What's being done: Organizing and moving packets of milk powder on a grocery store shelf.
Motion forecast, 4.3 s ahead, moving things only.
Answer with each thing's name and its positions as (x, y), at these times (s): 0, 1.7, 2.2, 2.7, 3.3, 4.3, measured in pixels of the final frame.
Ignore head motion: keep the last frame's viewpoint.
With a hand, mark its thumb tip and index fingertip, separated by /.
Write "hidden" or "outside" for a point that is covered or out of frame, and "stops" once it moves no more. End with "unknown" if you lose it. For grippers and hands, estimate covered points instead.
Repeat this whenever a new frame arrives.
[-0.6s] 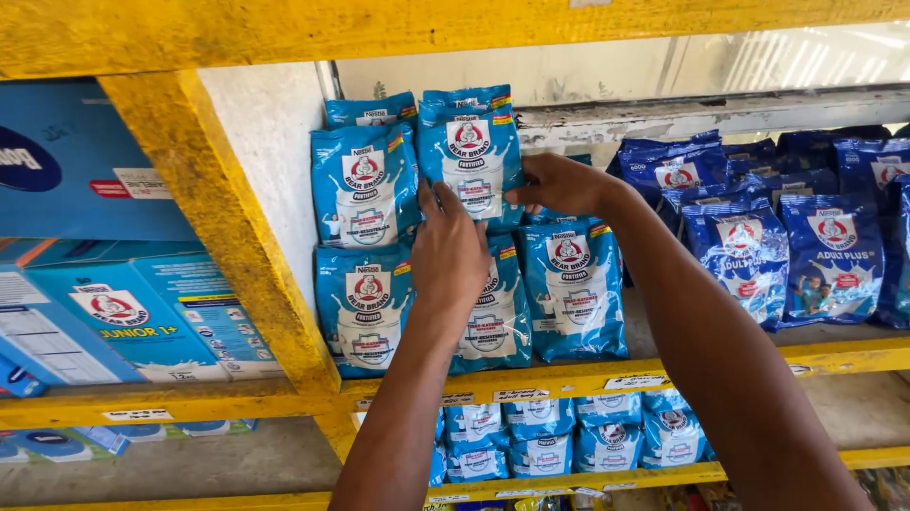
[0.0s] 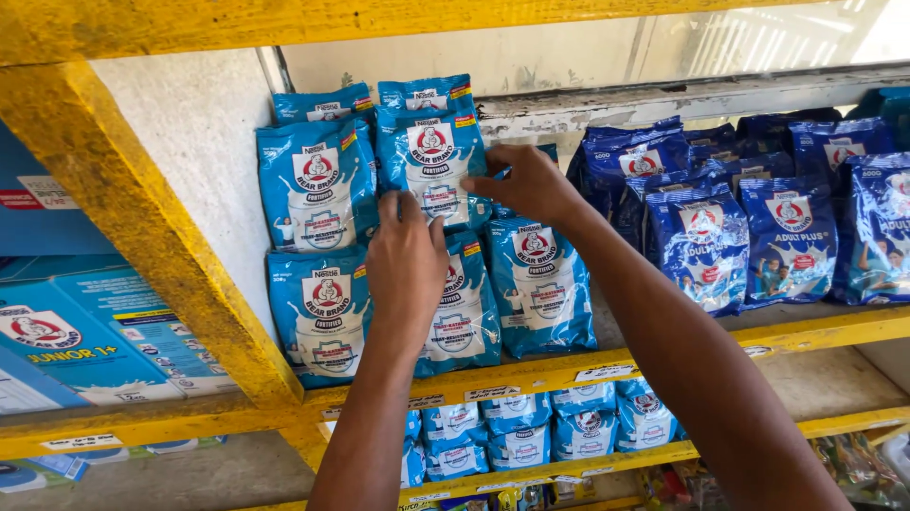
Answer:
light blue Bear Brand milk powder packet: (434, 170) hidden hidden hidden hidden (427, 189)
right hand: (465, 187)/(478, 174) outside outside outside outside outside

